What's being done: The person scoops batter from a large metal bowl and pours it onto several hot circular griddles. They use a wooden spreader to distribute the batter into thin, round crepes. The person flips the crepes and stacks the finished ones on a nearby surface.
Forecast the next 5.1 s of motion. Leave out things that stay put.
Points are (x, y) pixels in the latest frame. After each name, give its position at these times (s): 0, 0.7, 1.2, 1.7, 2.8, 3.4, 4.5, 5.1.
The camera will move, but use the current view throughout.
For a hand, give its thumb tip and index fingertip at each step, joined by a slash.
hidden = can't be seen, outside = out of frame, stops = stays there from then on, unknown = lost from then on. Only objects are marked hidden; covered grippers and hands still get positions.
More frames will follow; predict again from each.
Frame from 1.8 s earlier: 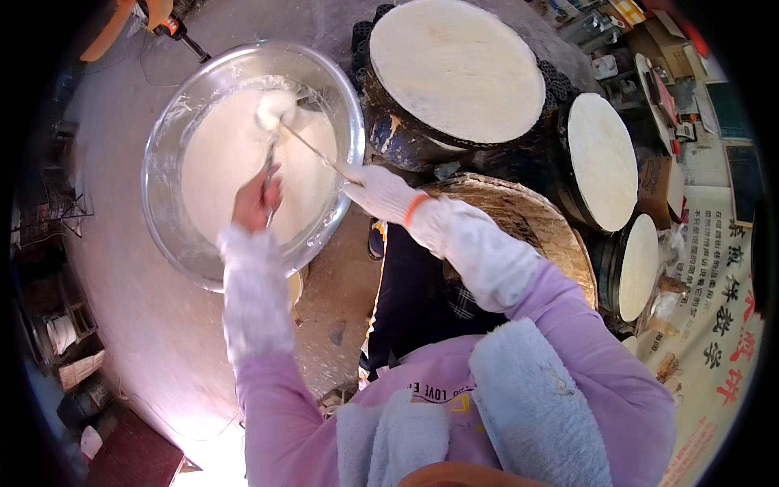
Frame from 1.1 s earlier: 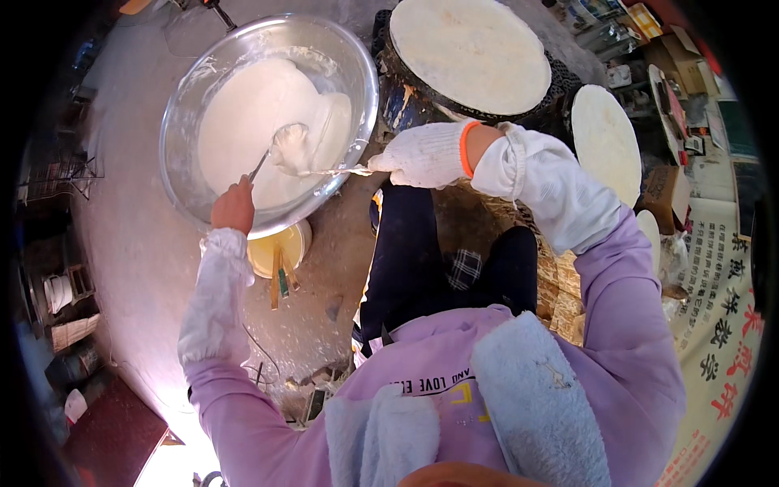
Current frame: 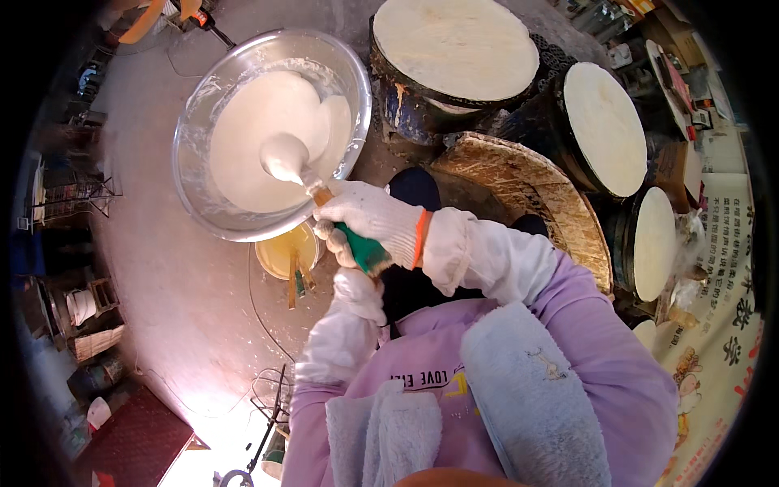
metal ladle: (296, 174) (227, 170) (250, 165) (231, 168) (251, 186) (177, 174) (250, 189) (612, 209)
long wooden spreader with green grip: (320, 194) (304, 147) (377, 142) (387, 111) (428, 144) (399, 149) (421, 152) (626, 301)
left hand: (330, 202)/(344, 199) (218, 197)/(234, 185) (238, 195)/(249, 181) (226, 200)/(242, 188) (226, 228)/(247, 212) (174, 238)/(192, 210) (238, 233)/(258, 217) (587, 200)/(589, 214)
right hand: (315, 214)/(313, 216) (357, 192)/(329, 160) (447, 179)/(423, 162) (447, 186)/(434, 144) (475, 220)/(468, 179) (454, 220)/(444, 182) (466, 223)/(461, 185) (599, 335)/(609, 308)

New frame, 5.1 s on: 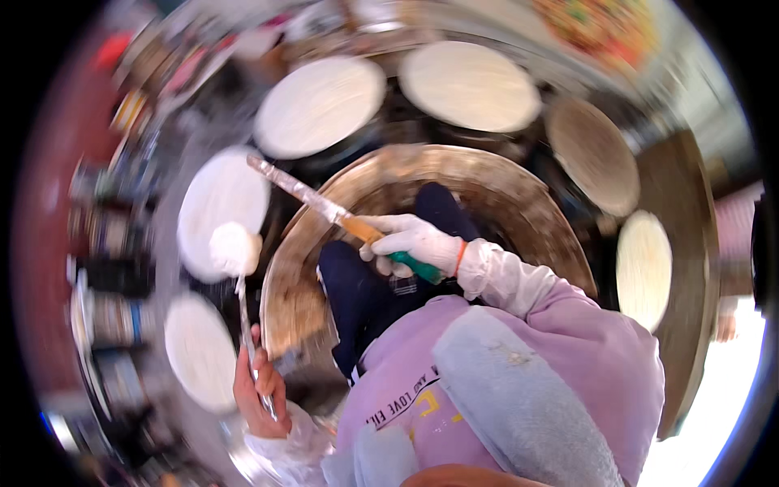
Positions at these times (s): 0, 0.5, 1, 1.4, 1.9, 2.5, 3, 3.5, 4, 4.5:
metal ladle: (242, 298) (502, 103) (615, 160) (611, 111) (596, 135) (598, 134) (572, 124) (559, 121) (554, 129) (578, 170)
long wooden spreader with green grip: (335, 213) (585, 202) (619, 196) (603, 198) (611, 162) (617, 176) (617, 171) (622, 167) (616, 156) (615, 149)
left hand: (240, 351)/(253, 331) (467, 110)/(486, 122) (605, 174)/(603, 177) (580, 130)/(587, 113) (582, 147)/(578, 154) (588, 142)/(583, 147) (564, 126)/(565, 137) (551, 124)/(553, 134) (543, 132)/(542, 141) (559, 173)/(552, 184)
right hand: (379, 248)/(356, 223) (577, 237)/(580, 223) (609, 212)/(613, 207) (590, 205)/(598, 204) (601, 169)/(606, 167) (600, 189)/(606, 190) (606, 183)/(609, 182) (617, 184)/(616, 181) (613, 174)/(616, 167) (613, 171)/(614, 164)

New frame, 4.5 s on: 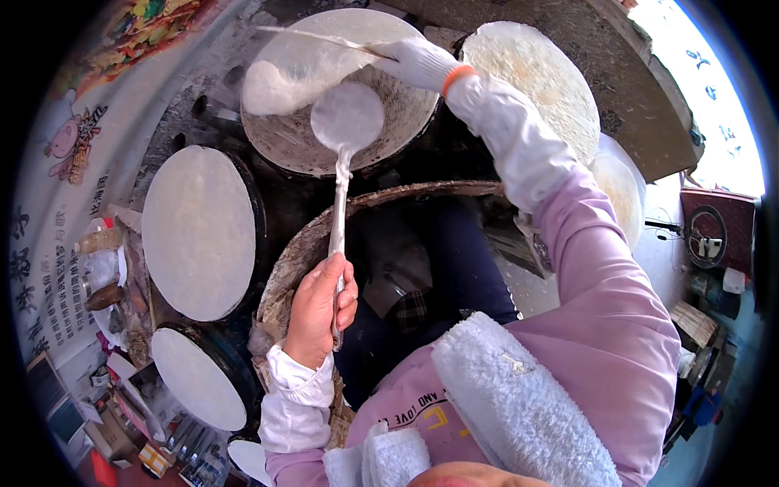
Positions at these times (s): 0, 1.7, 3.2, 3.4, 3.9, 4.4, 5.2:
metal ladle: (341, 195) (195, 355) (260, 305) (282, 280) (331, 209) (367, 130) (343, 177)
long wooden spreader with green grip: (341, 43) (354, 170) (370, 215) (429, 142) (440, 136) (423, 85) (402, 112)
left hand: (335, 254)/(347, 277) (221, 397)/(227, 376) (268, 361)/(287, 336) (289, 349)/(308, 322) (319, 288)/(347, 264) (352, 165)/(370, 161) (341, 223)/(347, 203)
right hand: (375, 67)/(364, 53) (342, 217)/(347, 186) (397, 237)/(386, 210) (449, 182)/(436, 161) (465, 177)/(448, 153) (443, 125)/(432, 94) (401, 130)/(397, 110)

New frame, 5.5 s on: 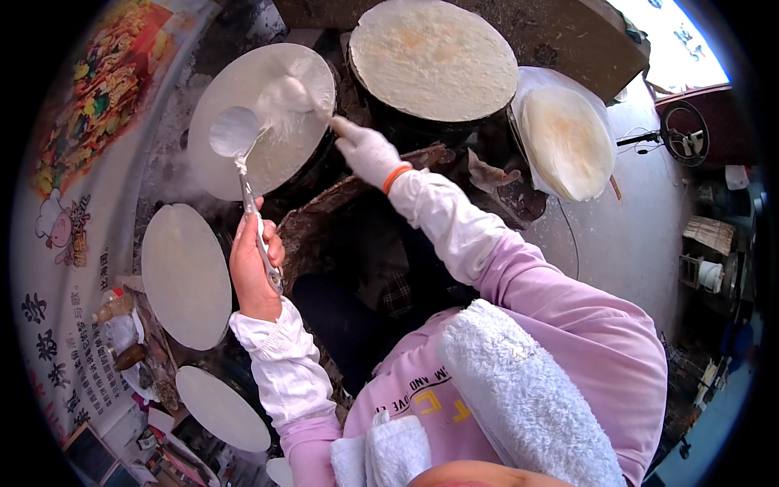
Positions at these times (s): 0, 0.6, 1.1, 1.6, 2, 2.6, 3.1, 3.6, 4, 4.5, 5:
metal ladle: (246, 185) (227, 184) (188, 209) (204, 248) (216, 276) (289, 265) (268, 221) (345, 177) (410, 151) (442, 128) (487, 53)
long wooden spreader with green grip: (323, 112) (336, 118) (306, 125) (280, 125) (309, 166) (388, 99) (351, 55) (547, 135) (623, 197) (606, 189) (565, 122)
thin browned crepe: (432, 60) (432, 60) (432, 60) (432, 60) (432, 60) (432, 60) (437, 57) (530, 56) (564, 140) (560, 137) (570, 136)
left hand: (250, 215)/(262, 200) (237, 201)/(243, 193) (192, 245)/(207, 216) (202, 277)/(214, 252) (217, 310)/(229, 282) (279, 294)/(298, 274) (268, 264)/(286, 244) (320, 205)/(348, 194) (383, 181)/(407, 171) (425, 150)/(445, 145) (480, 65)/(482, 73)
right hand: (339, 141)/(333, 123) (360, 143)/(351, 123) (325, 157)/(319, 135) (300, 148)/(291, 141) (345, 189)/(333, 172) (409, 146)/(415, 141) (378, 86)/(389, 83) (591, 58)/(587, 59) (601, 191)/(596, 196) (603, 197)/(597, 203) (576, 160)/(566, 141)

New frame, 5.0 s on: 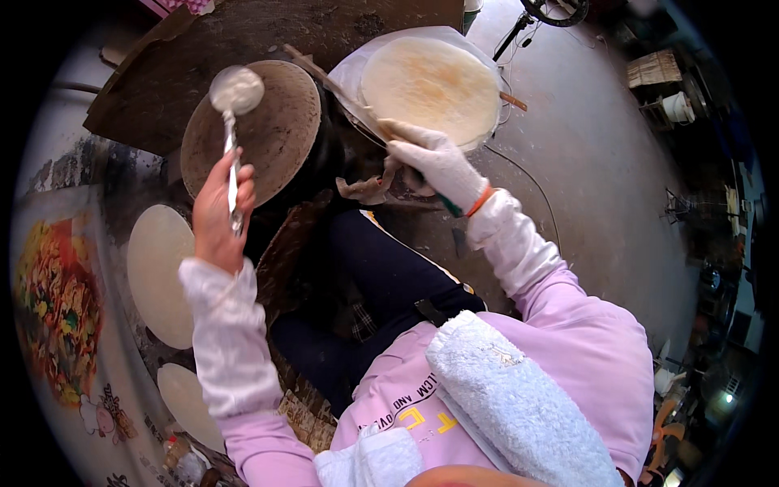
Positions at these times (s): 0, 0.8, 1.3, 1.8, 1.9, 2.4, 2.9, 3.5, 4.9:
metal ladle: (230, 136) (136, 123) (223, 297) (272, 333) (276, 333) (279, 336) (280, 333) (280, 337) (272, 340)
long wooden spreader with green grip: (359, 112) (289, 117) (331, 114) (288, 103) (306, 99) (258, 111) (233, 146) (239, 152) (273, 219)
left hand: (229, 156)/(245, 153) (173, 172)/(171, 163) (269, 333)/(279, 348) (308, 364)/(312, 360) stops
right hand: (394, 143)/(382, 125) (295, 151)/(297, 131) (344, 151)/(350, 124) (301, 131)/(304, 114) (317, 129)/(321, 112) (278, 129)/(281, 117) (263, 153)/(260, 141) (275, 149)/(261, 139) (279, 257)/(275, 241)

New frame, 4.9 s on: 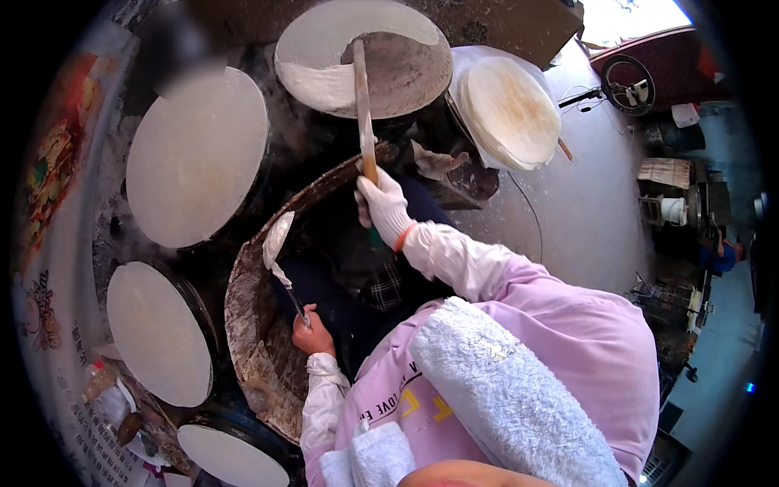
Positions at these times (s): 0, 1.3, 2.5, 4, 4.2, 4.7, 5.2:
metal ladle: (279, 273) (281, 267) (289, 245) (276, 232) (283, 224) (304, 178) (329, 84)
long wooden spreader with green grip: (366, 140) (409, 126) (456, 105) (441, 55) (394, 76) (395, 86) (421, 91)
left hand: (311, 313)/(314, 307) (310, 309)/(314, 304) (314, 296)/(317, 293) (320, 301)/(326, 293) (317, 295)/(335, 301) (299, 212)/(311, 197) (331, 96)/(334, 105)
right hand: (354, 179)/(352, 163) (407, 152)/(396, 156) (475, 136)/(469, 121) (428, 87)/(427, 71) (402, 104)/(400, 85) (405, 109)/(406, 94) (427, 129)/(423, 110)

